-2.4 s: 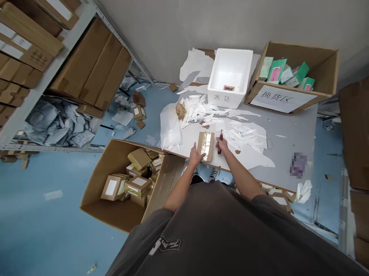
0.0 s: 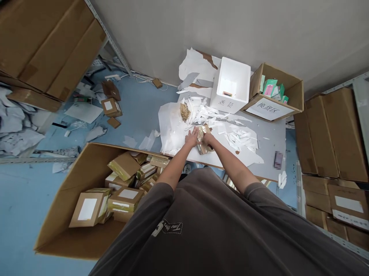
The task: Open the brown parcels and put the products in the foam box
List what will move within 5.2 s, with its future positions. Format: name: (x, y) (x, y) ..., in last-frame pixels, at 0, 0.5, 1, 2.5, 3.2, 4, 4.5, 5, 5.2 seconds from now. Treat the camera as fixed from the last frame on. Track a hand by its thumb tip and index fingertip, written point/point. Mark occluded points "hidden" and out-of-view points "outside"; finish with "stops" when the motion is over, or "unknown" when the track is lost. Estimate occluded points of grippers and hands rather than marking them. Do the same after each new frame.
small taped brown parcel: (204, 140) (207, 141) (207, 143) (204, 149) stops
red and black utility knife: (207, 140) (216, 160) hidden (222, 145) (226, 157) (225, 156) stops
left hand: (202, 144)/(199, 128) (204, 145)/(202, 130) (204, 146)/(203, 131) (209, 157)/(211, 151) (208, 158)/(211, 151) (212, 150)/(209, 141) stops
right hand: (198, 140)/(202, 135) (205, 153)/(208, 151) unknown

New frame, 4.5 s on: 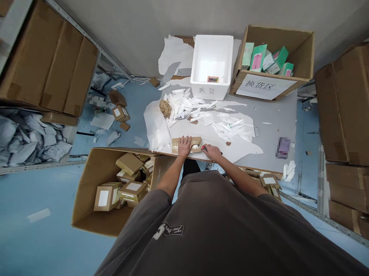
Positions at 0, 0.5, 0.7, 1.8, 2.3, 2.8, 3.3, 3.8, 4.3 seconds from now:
red and black utility knife: (208, 150) (208, 149) (207, 149) (205, 137) (205, 142) (204, 148) (203, 154) (199, 161) (202, 156)
left hand: (194, 145)/(192, 136) (194, 145)/(192, 136) (194, 145)/(192, 136) (188, 149)/(187, 142) (186, 147)/(191, 148) (186, 155)/(189, 148) (187, 156)/(190, 144) (187, 156)/(190, 143) (190, 148)/(192, 137)
right hand: (203, 150)/(205, 148) (202, 150)/(204, 147) (201, 149)/(203, 147) (198, 133)/(204, 132) unknown

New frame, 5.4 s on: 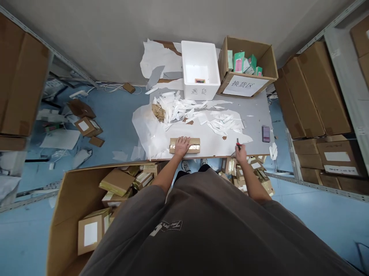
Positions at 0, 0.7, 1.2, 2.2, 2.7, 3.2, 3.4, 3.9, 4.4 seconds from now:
red and black utility knife: (239, 147) (228, 146) stops
translucent white wrapping sleeve: hidden hidden hidden (175, 149) (175, 149) (175, 149) (175, 149) (174, 143) (178, 140)
left hand: (191, 147)/(190, 139) (191, 145)/(188, 139) (187, 144)/(184, 138) (183, 152)/(184, 151) (184, 165)/(180, 153) (185, 163)/(184, 161) (182, 161)/(185, 161) stops
right hand: (232, 146)/(235, 147) (230, 140)/(234, 140) (191, 143)/(197, 136) (192, 144)/(194, 141) (193, 145)/(193, 143) unknown

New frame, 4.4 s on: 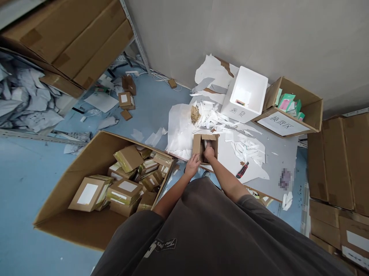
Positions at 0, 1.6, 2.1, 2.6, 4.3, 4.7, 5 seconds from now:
small taped brown parcel: (205, 149) (198, 142) stops
flat yellow product with green label: (208, 147) (222, 154) (215, 154) (214, 153) (219, 159) (223, 155) (234, 149)
translucent white wrapping sleeve: (207, 146) (228, 152) (220, 154) (219, 153) (211, 156) (211, 149) hidden
left hand: (198, 163)/(201, 165) (225, 163)/(224, 154) (210, 158)/(207, 152) (220, 162)/(217, 150) (220, 169)/(220, 161) (221, 158)/(217, 155) (229, 152)/(225, 146)

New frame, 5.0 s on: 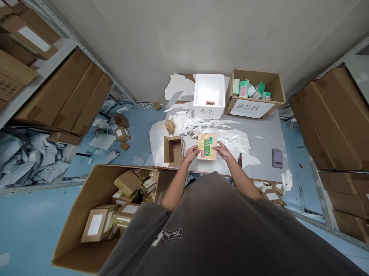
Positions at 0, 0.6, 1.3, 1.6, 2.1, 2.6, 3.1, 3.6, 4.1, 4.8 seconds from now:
flat yellow product with green label: (207, 146) (210, 138) (210, 135) (210, 137) (213, 137) (214, 130) (211, 111) (211, 99) stops
translucent white wrapping sleeve: (191, 152) (191, 152) (191, 152) (191, 152) (191, 152) (191, 152) (191, 152) (191, 152) (191, 152) (213, 164)
left hand: (202, 150)/(199, 146) (209, 147)/(205, 134) (218, 146)/(212, 133) (212, 144)/(206, 131) (211, 142)/(209, 131) (227, 138)/(219, 123) (205, 107)/(203, 97) (201, 86)/(197, 82) (206, 136)/(201, 132) (208, 169)/(209, 167)
right hand: (213, 149)/(215, 144) (218, 144)/(220, 136) (217, 150)/(217, 140) (222, 146)/(224, 137) (230, 146)/(227, 138) (223, 141)/(223, 131) (221, 109)/(222, 107) (220, 91)/(223, 90) (223, 137)/(224, 136) (219, 167)/(219, 168)

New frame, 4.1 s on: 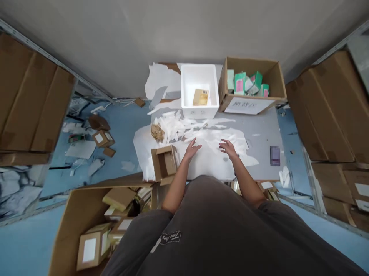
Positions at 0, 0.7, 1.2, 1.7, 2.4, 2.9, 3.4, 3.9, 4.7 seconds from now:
small taped brown parcel: (165, 163) (165, 163) (168, 168) (173, 163) (225, 171) (310, 235) hidden hidden hidden
translucent white wrapping sleeve: (205, 159) (213, 175) (176, 162) (168, 168) (218, 180) (318, 239) hidden hidden hidden
left hand: (201, 146)/(195, 139) (206, 180)/(208, 177) (169, 186)/(173, 181) (169, 184)/(172, 180) (214, 195)/(215, 191) (294, 241)/(299, 239) (271, 213)/(278, 210) (192, 203)/(187, 191) (126, 266)/(107, 269)
right hand: (220, 144)/(221, 141) (218, 177)/(218, 176) (171, 171)/(173, 171) (159, 175)/(161, 170) (223, 196)/(226, 187) (293, 247)/(304, 248) (305, 237)/(313, 231) (225, 188)/(226, 173) (117, 255)/(95, 250)

